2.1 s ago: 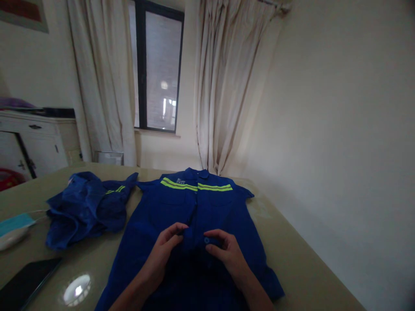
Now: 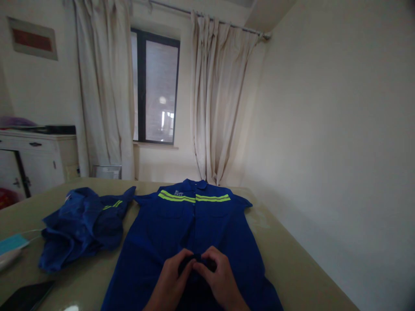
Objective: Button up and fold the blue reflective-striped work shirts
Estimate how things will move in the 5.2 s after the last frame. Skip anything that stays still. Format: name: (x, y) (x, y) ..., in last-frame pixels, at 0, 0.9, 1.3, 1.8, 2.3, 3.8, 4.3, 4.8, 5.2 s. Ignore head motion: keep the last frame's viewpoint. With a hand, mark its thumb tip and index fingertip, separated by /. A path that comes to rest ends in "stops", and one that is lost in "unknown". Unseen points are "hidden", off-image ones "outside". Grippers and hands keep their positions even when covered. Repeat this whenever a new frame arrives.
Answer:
blue work shirt with reflective stripes: (194, 237) (193, 238) (193, 240) (193, 239) (192, 238) (194, 251) (196, 252) (195, 253) (198, 250)
right hand: (194, 262)/(199, 265) (197, 260)/(197, 263) (197, 262)/(197, 263) (196, 264)/(199, 265) (197, 264)/(199, 266) (200, 302)/(199, 281) (223, 275)/(217, 265) (201, 266)/(208, 265) (210, 259)/(206, 259)

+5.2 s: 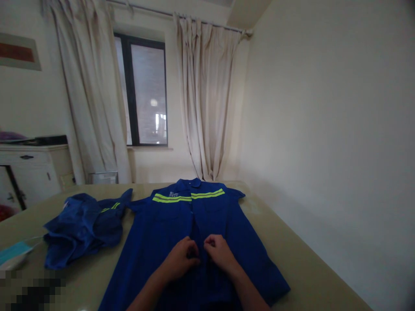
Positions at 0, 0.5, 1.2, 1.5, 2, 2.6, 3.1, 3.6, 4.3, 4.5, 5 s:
left hand: (196, 263)/(197, 256) (196, 252)/(197, 246) (193, 250)/(199, 253) (191, 251)/(202, 251) (193, 251)/(199, 249) (193, 256)/(195, 255) (195, 254)/(196, 250) (192, 250)/(197, 251) (189, 252)/(193, 253) (190, 253)/(194, 253) (193, 253)/(193, 251)
right hand: (206, 245)/(202, 246) (201, 242)/(202, 243) (203, 242)/(203, 241) (208, 244)/(202, 248) (198, 255)/(197, 248) (201, 247)/(201, 248) (201, 248)/(199, 248) (198, 248)/(198, 248) (197, 250)/(196, 249) stops

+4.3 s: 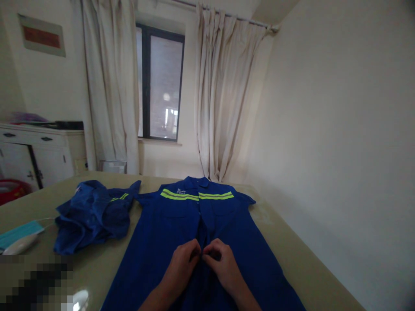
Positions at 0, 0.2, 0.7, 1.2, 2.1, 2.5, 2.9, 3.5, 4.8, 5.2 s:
blue work shirt with reflective stripes: (200, 240) (200, 242) (200, 242) (200, 242) (200, 255) (200, 249) stops
left hand: (196, 256)/(200, 258) (197, 257)/(201, 258) (200, 258)/(200, 256) (199, 257)/(204, 260) (191, 284)/(195, 263) (193, 244)/(198, 243) (189, 244)/(195, 237) (200, 241)/(206, 241) (197, 246)/(201, 244) (200, 239)/(207, 239)
right hand: (205, 256)/(203, 255) (206, 258)/(203, 256) (206, 257)/(205, 257) (207, 252)/(205, 255) (207, 248)/(206, 244) (209, 245)/(207, 251) (210, 248)/(206, 245) (207, 240)/(205, 245) (209, 248)/(205, 248) (202, 237)/(204, 243)

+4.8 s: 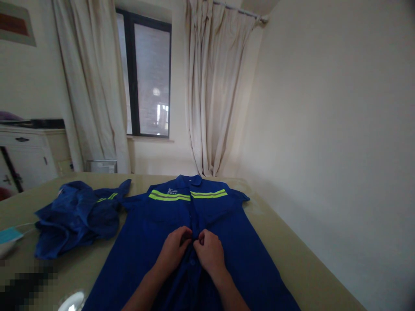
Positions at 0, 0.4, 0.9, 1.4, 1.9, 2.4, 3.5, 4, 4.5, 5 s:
blue work shirt with reflective stripes: (192, 241) (192, 240) (193, 241) (193, 242) (193, 244) (193, 244) (192, 246) (191, 254) (193, 260) (193, 246)
left hand: (189, 240)/(193, 237) (191, 233)/(198, 232) (190, 236)/(195, 237) (191, 232)/(195, 234) (190, 233)/(194, 234) (194, 235)/(196, 237) (181, 282)/(186, 265) unknown
right hand: (200, 241)/(197, 241) (194, 231)/(196, 236) (199, 233)/(196, 233) (198, 232)/(196, 231) (201, 226)/(196, 231) (200, 239)/(195, 229) (225, 244)/(221, 241) outside (246, 291)/(245, 295) (200, 245)/(197, 241)

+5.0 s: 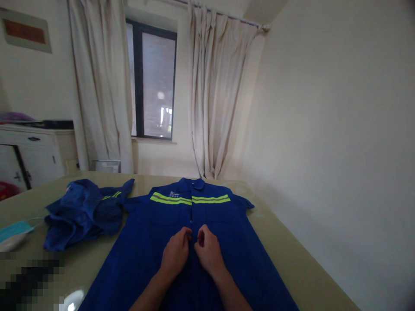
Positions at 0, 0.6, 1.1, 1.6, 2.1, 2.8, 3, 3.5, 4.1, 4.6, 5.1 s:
blue work shirt with reflective stripes: (193, 248) (195, 248) (195, 250) (195, 249) (195, 248) (195, 248) (194, 247) (194, 249) (193, 258) (193, 263) (194, 258)
left hand: (184, 238)/(191, 235) (190, 243)/(194, 231) (188, 250)/(196, 251) (191, 246)/(196, 251) (191, 245)/(196, 250) (191, 244)/(196, 247) (195, 242)/(195, 246) (191, 247)/(198, 246) (189, 256)/(189, 237) (187, 243)/(188, 240) (190, 240)/(195, 239)

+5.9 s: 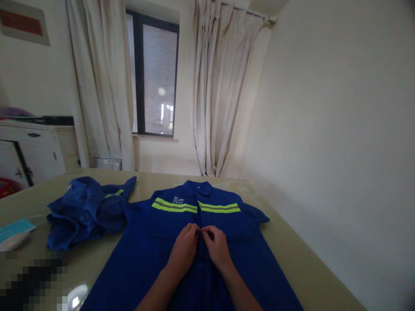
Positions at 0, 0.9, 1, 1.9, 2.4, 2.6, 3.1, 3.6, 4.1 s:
blue work shirt with reflective stripes: (200, 260) (200, 258) (200, 258) (199, 278) (202, 286) (204, 278) (205, 274) stops
left hand: (195, 233)/(201, 236) (199, 230)/(200, 235) (198, 230)/(198, 234) (194, 259)/(198, 240) (195, 248)/(195, 242) (199, 239)/(201, 236) (199, 241)/(203, 239) (200, 237)/(204, 237) (200, 236)/(206, 239)
right hand: (204, 231)/(199, 232) (204, 233)/(200, 236) (203, 232)/(201, 235) (205, 247)/(203, 245) (209, 232)/(206, 235) (210, 228)/(207, 232) (209, 243)/(208, 241) (210, 240)/(206, 238) (208, 239)/(206, 238)

